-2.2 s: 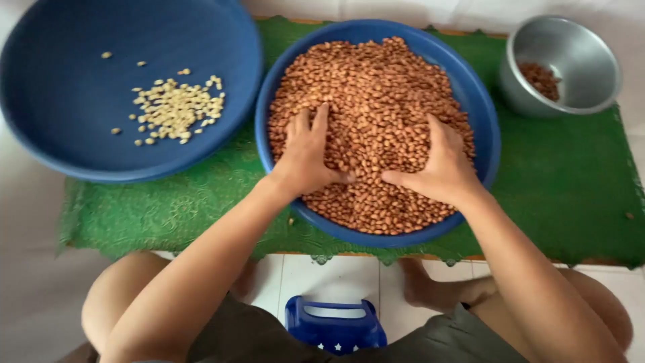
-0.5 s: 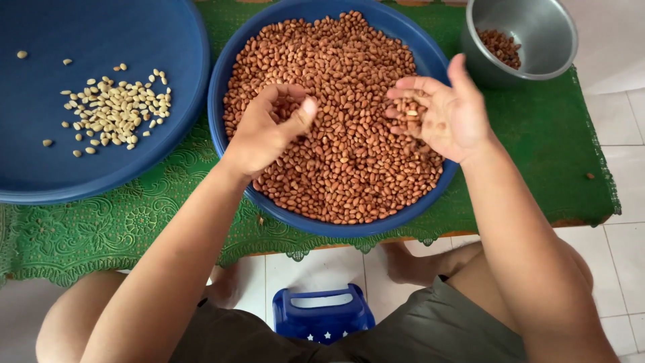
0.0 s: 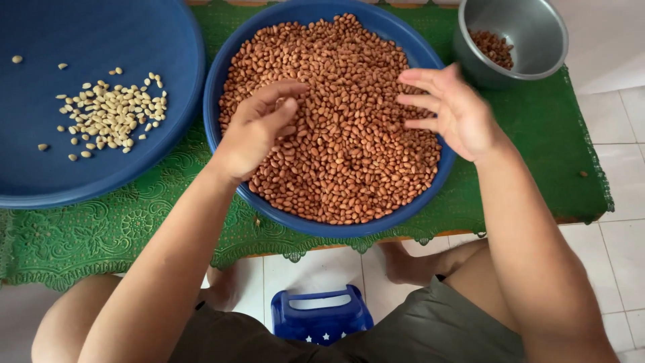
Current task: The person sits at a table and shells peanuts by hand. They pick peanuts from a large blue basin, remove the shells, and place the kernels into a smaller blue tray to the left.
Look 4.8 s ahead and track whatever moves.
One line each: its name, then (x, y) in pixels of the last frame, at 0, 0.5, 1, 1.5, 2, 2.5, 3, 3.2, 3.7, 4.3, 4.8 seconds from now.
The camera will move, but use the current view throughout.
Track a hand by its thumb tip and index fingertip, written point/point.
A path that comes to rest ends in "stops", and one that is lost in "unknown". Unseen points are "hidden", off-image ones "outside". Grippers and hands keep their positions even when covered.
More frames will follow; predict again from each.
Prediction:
pile of reddish-brown peanuts: (329, 117) (329, 117) (330, 117) (324, 119) (322, 119) (323, 118) (322, 115) (321, 109) (325, 103) (320, 101) (318, 101)
left hand: (294, 102)/(308, 93) (293, 111)/(293, 109) (305, 134)/(296, 114) (302, 133)/(297, 113) (339, 162)/(341, 149) (323, 147)/(328, 152) (285, 108)/(288, 122) (285, 123)/(282, 123) (292, 127)/(285, 127) (301, 159)/(323, 131) (332, 177)/(338, 157)
right hand: (449, 68)/(404, 73) (399, 149)/(393, 140) (341, 164)/(334, 157) (349, 156)/(364, 168) (345, 162)/(347, 148) (341, 169)/(343, 156) (356, 151)/(361, 129) (375, 147)/(378, 109) (382, 194)/(370, 144) (354, 162)/(352, 147) (346, 174)/(336, 172)

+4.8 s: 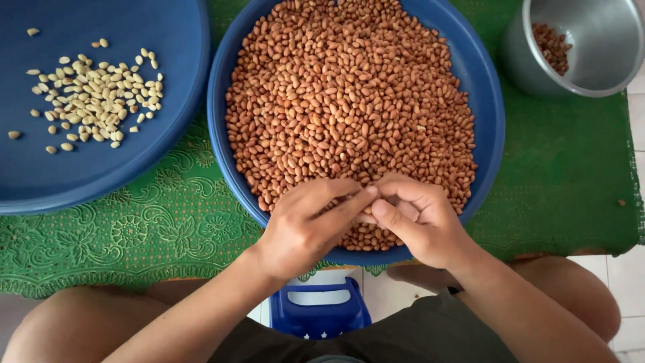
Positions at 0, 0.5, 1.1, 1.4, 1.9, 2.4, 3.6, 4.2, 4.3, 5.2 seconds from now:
pile of reddish-brown peanuts: (349, 113) (349, 113) (349, 113) (350, 119) (349, 121) (348, 121) (342, 124) stops
left hand: (360, 212)/(371, 191) (356, 201)/(365, 199) (328, 174)/(297, 121) (341, 233)/(310, 124) (313, 180)/(303, 120) (304, 177)/(308, 113) (341, 225)/(332, 134) stops
right hand: (375, 207)/(362, 200) (372, 200)/(365, 202) (438, 160)/(435, 126) (389, 218)/(407, 134) (419, 212)/(429, 135) (405, 162)/(413, 118) (370, 236)/(371, 195) (373, 221)/(372, 214) (374, 220)/(374, 217) (365, 216)/(365, 215)

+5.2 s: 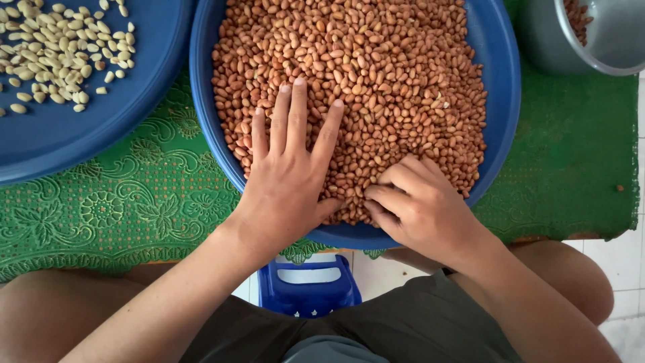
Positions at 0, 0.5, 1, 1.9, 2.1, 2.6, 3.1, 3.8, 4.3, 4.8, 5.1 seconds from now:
pile of reddish-brown peanuts: (348, 97) (356, 90) stops
left hand: (340, 205)/(338, 104) (323, 165)/(301, 66) (313, 166)/(289, 70) (309, 173)/(292, 87) (308, 174)/(294, 87) (307, 174)/(295, 88) (307, 176)/(295, 89) (306, 177)/(295, 98) stops
right hand: (369, 198)/(369, 196) (573, 68)/(558, 87) outside (398, 212)/(387, 188) (381, 205)/(377, 195) (380, 200)/(377, 198) (426, 192)/(434, 211) (445, 162)/(410, 142) (428, 161)/(414, 154) (453, 125)/(420, 153) (428, 152)/(418, 145)

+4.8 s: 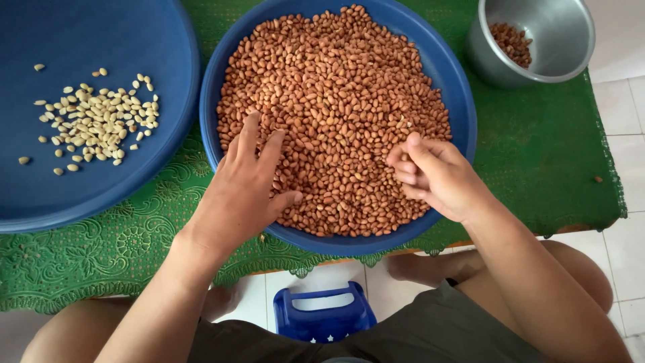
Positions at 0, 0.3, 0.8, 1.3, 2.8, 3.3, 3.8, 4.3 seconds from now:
right hand: (411, 138)/(391, 165) (396, 162)/(388, 159) (568, 31)/(582, 11) (432, 99)/(428, 87) (405, 138)/(402, 138) (424, 108)/(447, 130) (418, 112)/(428, 140) (392, 149)/(396, 132)

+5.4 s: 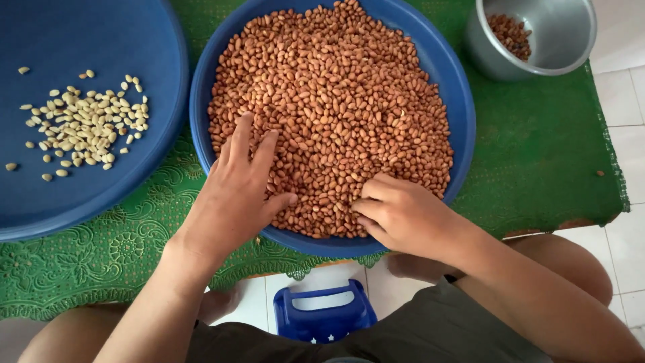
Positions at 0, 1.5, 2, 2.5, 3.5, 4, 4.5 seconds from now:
pile of reddish-brown peanuts: (329, 119) (329, 123) (330, 129) (338, 137) (334, 128) stops
left hand: (294, 199)/(274, 135) (308, 193)/(252, 100) (280, 141)/(280, 103) (272, 109)/(281, 106) (283, 142)/(290, 114) (265, 100)/(271, 134) (305, 123)/(289, 120)
right hand: (361, 217)/(355, 210) (358, 158)/(395, 98) (385, 132)/(384, 115) (461, 86)/(402, 93) (383, 149)/(371, 120) (415, 89)/(399, 125) (412, 87)/(396, 110)

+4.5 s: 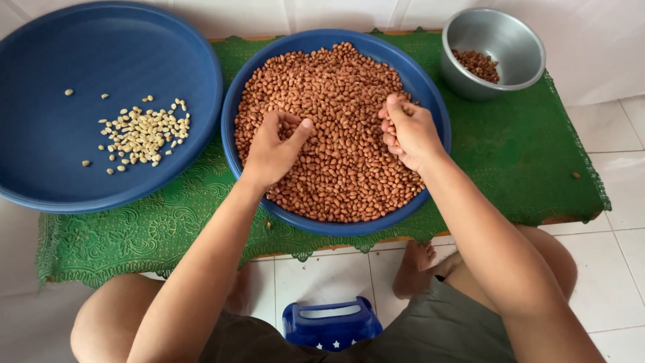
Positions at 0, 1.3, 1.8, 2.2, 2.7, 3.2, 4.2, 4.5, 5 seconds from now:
left hand: (309, 121)/(297, 123) (319, 196)/(277, 116) (291, 139)/(288, 116) (288, 115)/(283, 132) (305, 131)/(290, 110) (273, 135)/(297, 112) (295, 145)/(294, 116) (296, 115)/(293, 122) (287, 99)/(295, 133)
right hand: (391, 96)/(381, 115) (352, 165)/(374, 100) (370, 141)/(366, 116) (379, 106)/(384, 114) (384, 114)/(389, 94) (382, 126)/(398, 110) (372, 149)/(370, 120) (387, 108)/(386, 120) (397, 91)/(369, 118)

